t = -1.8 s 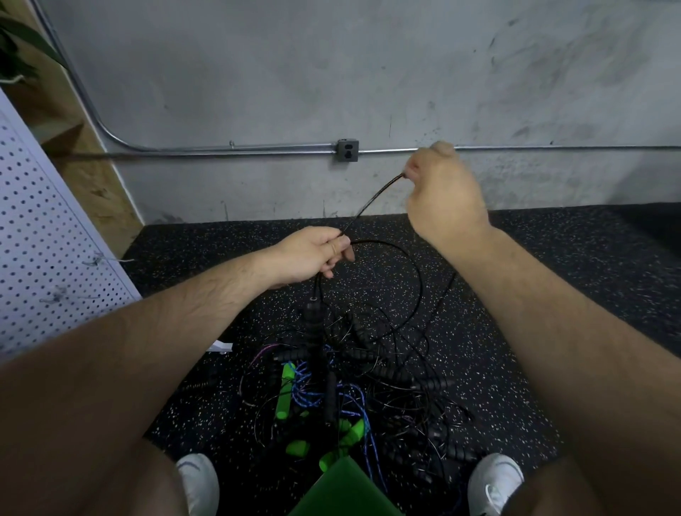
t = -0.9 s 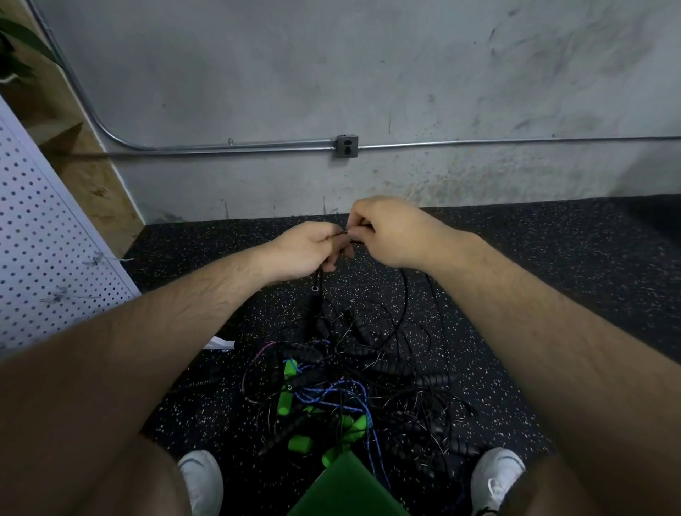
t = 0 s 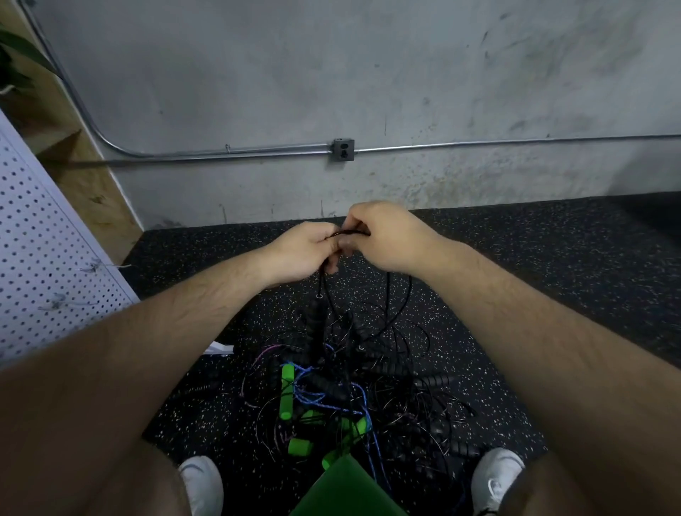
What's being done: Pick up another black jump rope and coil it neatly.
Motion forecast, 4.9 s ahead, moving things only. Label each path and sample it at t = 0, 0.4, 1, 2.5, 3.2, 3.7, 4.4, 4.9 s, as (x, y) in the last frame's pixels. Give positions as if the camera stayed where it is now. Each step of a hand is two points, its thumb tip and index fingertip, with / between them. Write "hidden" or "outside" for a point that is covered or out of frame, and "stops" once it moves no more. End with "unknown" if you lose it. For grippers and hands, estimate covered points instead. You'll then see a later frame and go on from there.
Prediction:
black jump rope with foam handles: (330, 298) (325, 296) (331, 297) (333, 302) (331, 290) (329, 286) (323, 257) (331, 257)
left hand: (348, 236)/(345, 255) (334, 235)/(340, 255) (343, 241)/(344, 259) (335, 212)/(343, 231) (351, 243)/(354, 251) (350, 266)/(350, 259) (315, 230)/(304, 257) (320, 275)/(325, 236)
right hand: (339, 237)/(347, 236) (413, 150)/(401, 144) (341, 241)/(349, 233) (369, 294)/(355, 288) (338, 230)/(344, 247) (344, 214)/(345, 231) (330, 291)/(340, 249) (341, 284)/(337, 224)

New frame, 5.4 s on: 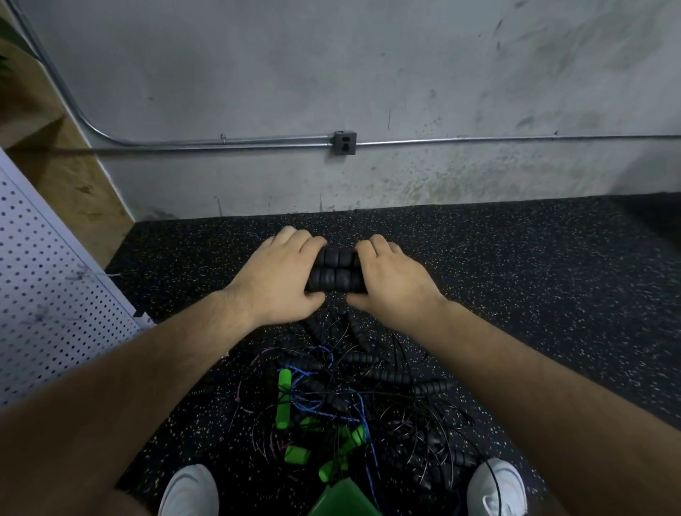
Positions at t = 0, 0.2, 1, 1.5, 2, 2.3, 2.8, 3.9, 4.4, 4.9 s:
black jump rope with foam handles: (336, 270) (336, 273) (317, 242) (290, 255) (333, 284) (335, 290) (344, 300) (362, 307) (332, 277) (373, 312)
left hand: (323, 289)/(328, 237) (340, 296)/(346, 228) (316, 265)/(315, 208) (282, 276)/(294, 217) (325, 308)/(343, 245) (330, 318)/(346, 250) (341, 317)/(340, 265) (356, 330)/(360, 279) (328, 301)/(324, 248) (371, 345)/(378, 288)
right hand: (346, 292)/(358, 251) (342, 290)/(353, 245) (213, 314)/(221, 297) (306, 295)/(301, 310) (361, 281)/(375, 298) (358, 279)/(374, 285) (375, 258)/(362, 255) (380, 266)/(376, 272) (340, 329)/(347, 345) (381, 273)/(383, 278)

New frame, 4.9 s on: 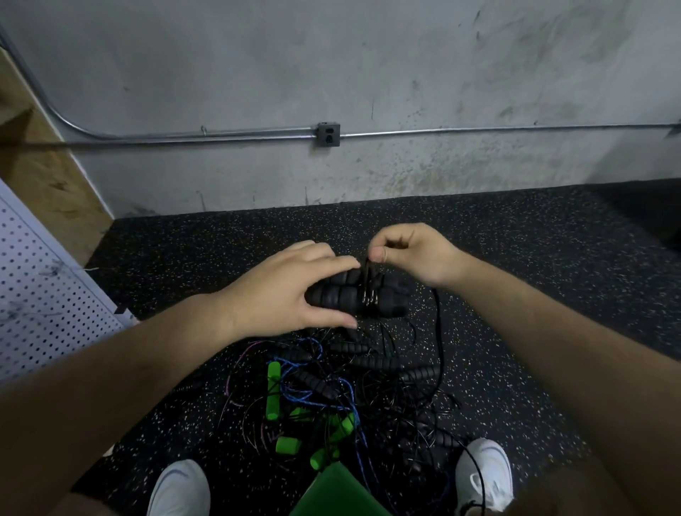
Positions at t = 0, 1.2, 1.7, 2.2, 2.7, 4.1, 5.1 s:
black jump rope with foam handles: (356, 294) (346, 246) (317, 250) (350, 249) (310, 269) (364, 303) (314, 227)
left hand: (354, 325)/(361, 271) (332, 281)/(344, 218) (301, 273)/(314, 221) (332, 280)/(329, 218) (304, 292)/(315, 246) (336, 326)/(345, 262) (312, 266)/(312, 216)
right hand: (364, 256)/(366, 260) (356, 266)/(359, 280) (320, 276)/(334, 290) (354, 278)/(355, 297) (320, 281)/(332, 292) (361, 282)/(361, 292) (313, 253)/(314, 252)

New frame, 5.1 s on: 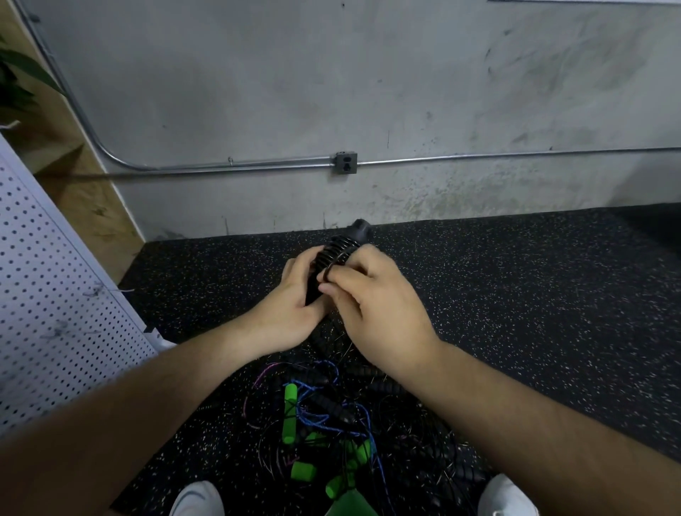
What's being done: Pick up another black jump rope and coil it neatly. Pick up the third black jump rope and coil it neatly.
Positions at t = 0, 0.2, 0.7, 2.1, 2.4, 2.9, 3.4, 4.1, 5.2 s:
black jump rope with foam handles: (334, 255) (324, 246) (319, 245) (330, 241) (315, 237) (320, 247) (322, 268) (257, 280) (192, 443)
left hand: (332, 291)/(332, 245) (330, 270)/(327, 247) (315, 258)/(317, 224) (335, 266)/(334, 225) (325, 257)/(321, 224) (330, 260)/(330, 241) (310, 283)/(317, 261) (231, 299)/(200, 238) (184, 457)/(181, 435)
right hand: (333, 281)/(334, 279) (347, 269)/(339, 257) (366, 277)/(355, 265) (342, 271)/(339, 265) (349, 277)/(346, 264) (343, 279)/(338, 270) (348, 291)/(332, 240) (268, 298)/(266, 252) (200, 449)/(199, 423)

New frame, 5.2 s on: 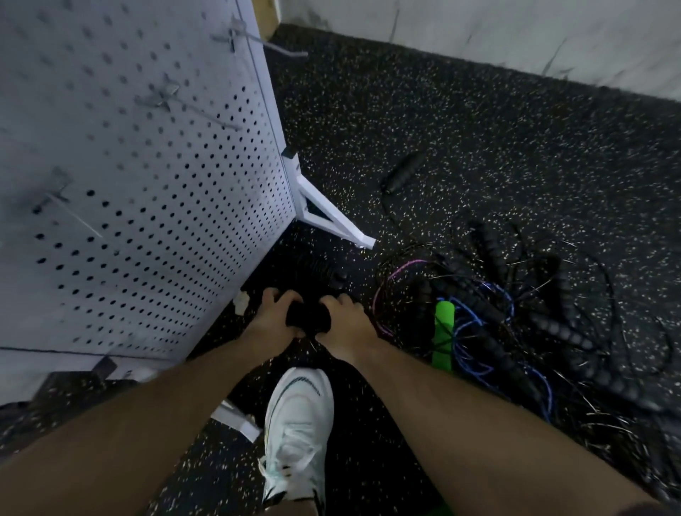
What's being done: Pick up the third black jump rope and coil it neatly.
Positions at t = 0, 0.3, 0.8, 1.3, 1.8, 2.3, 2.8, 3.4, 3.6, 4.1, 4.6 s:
black jump rope with foam handles: (309, 316) (311, 286) (315, 289) stops
black jump rope with foam handles: hidden hidden hidden hidden (507, 371) (568, 386) hidden hidden hidden hidden hidden
left hand: (300, 332)/(300, 304) (304, 292)/(301, 270) (439, 350)/(432, 310) (477, 395)/(494, 360) (489, 368)/(493, 332) (562, 332)/(547, 344) unknown
right hand: (320, 332)/(322, 300) (320, 305)/(326, 269) (444, 344)/(440, 313) (526, 420)/(528, 376) (512, 401)/(525, 385) (607, 399)/(612, 354) unknown

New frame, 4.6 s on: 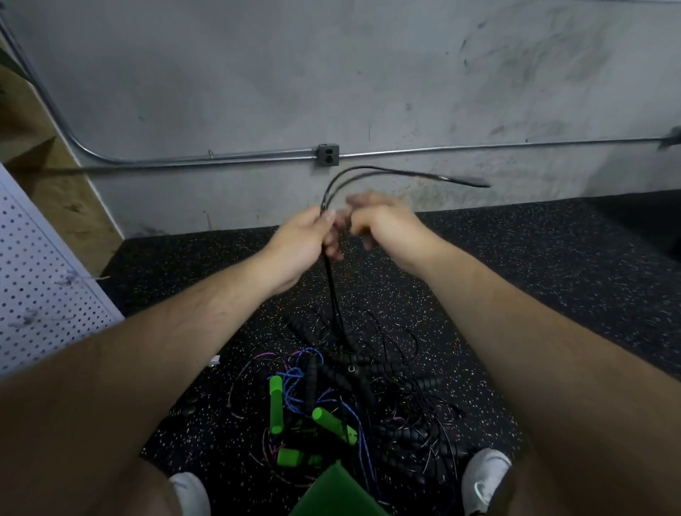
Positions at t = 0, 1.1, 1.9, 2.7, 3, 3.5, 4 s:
black jump rope with foam handles: (328, 250) (348, 250) (329, 281) (325, 273) (321, 266) stops
left hand: (331, 210)/(344, 224) (344, 244)/(348, 260) (327, 246)/(332, 264) (323, 252)/(318, 271) (321, 253)/(320, 270) (323, 254)/(316, 268) (316, 254)/(314, 271)
right hand: (344, 236)/(337, 218) (354, 244)/(344, 222) (357, 227)/(359, 231) (414, 187)/(403, 191) (385, 239)/(379, 213) (325, 272)/(329, 264) (437, 190)/(422, 184)

